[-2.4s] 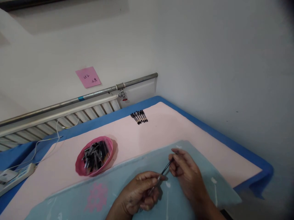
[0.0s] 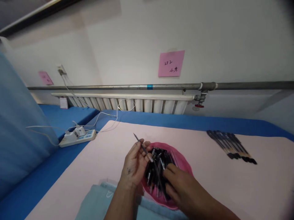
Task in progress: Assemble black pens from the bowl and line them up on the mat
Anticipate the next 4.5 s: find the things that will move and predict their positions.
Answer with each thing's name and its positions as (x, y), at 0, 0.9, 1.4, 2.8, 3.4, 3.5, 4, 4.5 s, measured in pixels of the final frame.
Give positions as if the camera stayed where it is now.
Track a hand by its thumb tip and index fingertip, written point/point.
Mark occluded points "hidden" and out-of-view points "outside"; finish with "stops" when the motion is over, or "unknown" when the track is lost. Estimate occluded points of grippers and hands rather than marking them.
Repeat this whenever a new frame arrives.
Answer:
clear pen barrel / black pen: (144, 149) (157, 157) (152, 150) (153, 152) stops
small black pen end plug: hidden (181, 157) (167, 163) hidden hidden hidden hidden hidden
left hand: (141, 142)/(143, 140) (154, 146)/(157, 147) (148, 145)/(148, 143) (151, 146)/(150, 146) stops
right hand: (169, 182)/(165, 185) (180, 153)/(180, 156) (167, 166)/(167, 167) (167, 166)/(166, 170) (166, 167)/(168, 174) (166, 168)/(165, 170) (168, 167)/(167, 172) (167, 167)/(167, 174)

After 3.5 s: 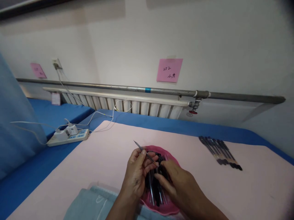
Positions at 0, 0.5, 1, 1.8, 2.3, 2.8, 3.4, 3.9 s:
clear pen barrel / black pen: (148, 156) (148, 156) (147, 156) (162, 153) (178, 148) (175, 148) stops
left hand: (147, 149)/(146, 150) (147, 149)/(147, 150) (146, 149)/(146, 151) (141, 149)/(142, 150) (131, 157)/(135, 155) (130, 172)/(137, 169) (135, 174)/(140, 173) (136, 173)/(142, 171)
right hand: (159, 172)/(158, 174) (161, 170)/(160, 175) (160, 170)/(159, 178) (166, 165)/(163, 168) (179, 153)/(176, 156) (177, 154)/(174, 156) stops

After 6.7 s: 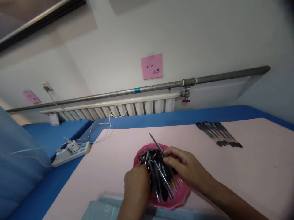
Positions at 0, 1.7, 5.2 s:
clear pen barrel / black pen: (159, 149) (149, 167) outside
left hand: (146, 173)/(148, 175) (138, 154)/(132, 160) outside/(229, 219)
right hand: (164, 158)/(164, 161) (160, 179)/(162, 182) unknown

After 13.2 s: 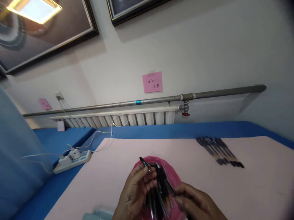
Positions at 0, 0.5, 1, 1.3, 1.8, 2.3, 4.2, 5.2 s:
clear pen barrel / black pen: (172, 189) (166, 190) (167, 187) (187, 169) (185, 171) (185, 170) hidden (188, 181)
black pen cap: (145, 164) (146, 165) (153, 167) (177, 150) (175, 150) (175, 150) (137, 164) (145, 170)
left hand: (150, 168)/(148, 167) (151, 169)/(150, 167) (159, 173)/(158, 171) (157, 172)/(156, 169) (156, 172)/(154, 170) (156, 172)/(155, 171) (136, 158)/(138, 159) (144, 162)/(147, 166)

